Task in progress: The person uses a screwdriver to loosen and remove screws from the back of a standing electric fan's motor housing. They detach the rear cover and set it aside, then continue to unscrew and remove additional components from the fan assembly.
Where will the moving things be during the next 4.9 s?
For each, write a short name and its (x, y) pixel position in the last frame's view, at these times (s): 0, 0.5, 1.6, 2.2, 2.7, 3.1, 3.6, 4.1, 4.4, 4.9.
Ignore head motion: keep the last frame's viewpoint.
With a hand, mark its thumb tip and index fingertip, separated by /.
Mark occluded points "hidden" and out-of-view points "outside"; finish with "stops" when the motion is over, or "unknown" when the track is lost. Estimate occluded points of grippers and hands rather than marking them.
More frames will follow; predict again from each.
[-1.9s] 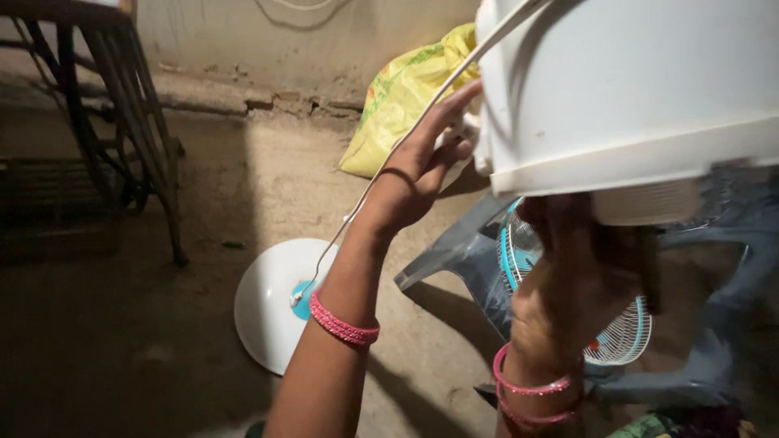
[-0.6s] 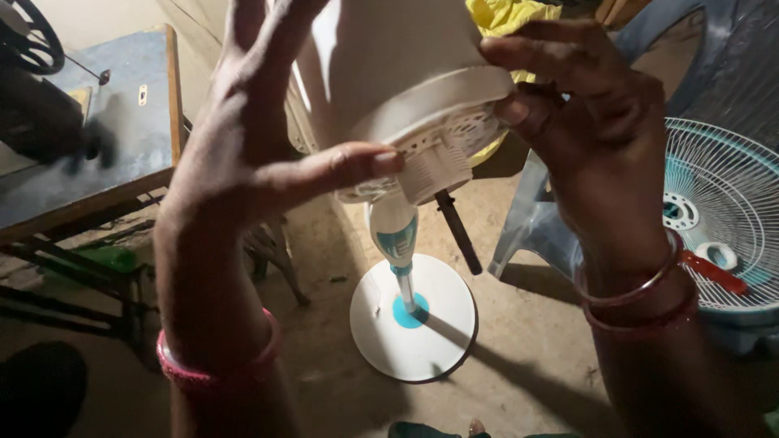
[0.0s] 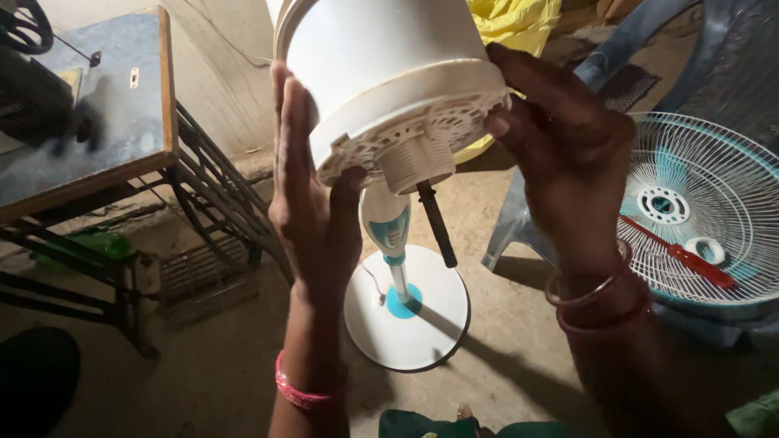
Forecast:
white pedestal fan motor housing: (389, 79) (413, 81) hidden hidden hidden hidden hidden hidden hidden hidden
red-handled screwdriver: (682, 255) (682, 255) (682, 255) (682, 255) (671, 212) (673, 213) (672, 211) (673, 213) (683, 208) outside
left hand: (359, 160)/(295, 100) (351, 165)/(286, 124) (616, 221)/(638, 193) (625, 246)/(638, 241) (603, 250)/(602, 252) (599, 244)/(606, 243) (615, 254)/(614, 258) (614, 259)/(618, 256) (617, 237)/(615, 234) (657, 207)/(658, 199)
right hand: (485, 119)/(503, 68) (467, 141)/(510, 73) (626, 220)/(621, 186) (659, 255)/(652, 235) (656, 268)/(653, 246) (655, 269)/(655, 249) (660, 269)/(654, 249) (659, 270)/(655, 249) (672, 265)/(672, 244) (747, 303)/(739, 275)

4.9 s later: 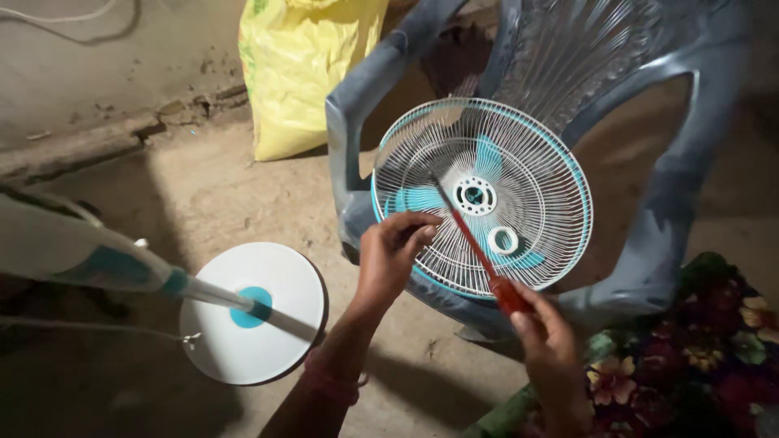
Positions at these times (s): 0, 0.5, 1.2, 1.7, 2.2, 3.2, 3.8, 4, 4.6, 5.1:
red-handled screwdriver: (484, 262) (393, 374) outside outside outside outside (146, 434) (160, 422) (209, 400) (220, 396)
left hand: (434, 230)/(437, 221) (188, 340)/(219, 310) outside outside outside outside outside outside outside outside
right hand: (515, 312)/(513, 285) (459, 421)/(449, 380) outside outside outside outside outside/(300, 409) outside/(309, 418) outside/(333, 399) outside/(344, 397)

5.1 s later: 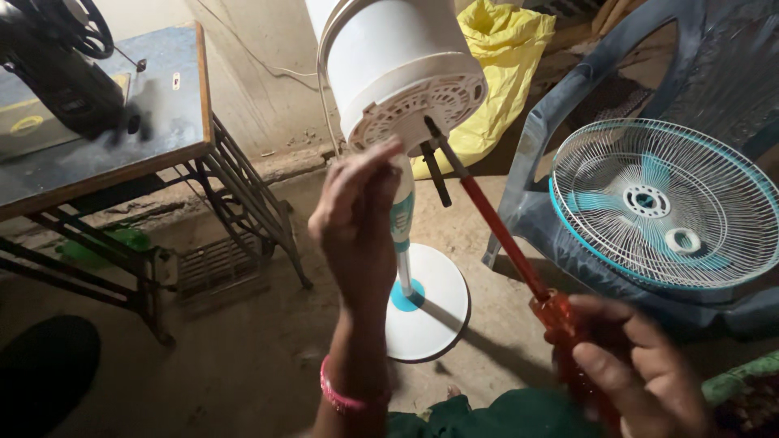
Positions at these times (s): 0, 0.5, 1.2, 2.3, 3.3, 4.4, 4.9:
red-handled screwdriver: (526, 273) (421, 259) (385, 225) (326, 178) (308, 153) stops
left hand: (395, 175)/(389, 149) (422, 195)/(433, 177) (433, 214)/(429, 163) (376, 139)/(349, 115) (377, 127)/(348, 101) stops
right hand: (586, 351)/(580, 310) (477, 302)/(476, 274) (444, 224)/(439, 192) (436, 111)/(447, 102) (444, 111)/(457, 108) (441, 121)/(457, 115) (444, 122)/(458, 107)

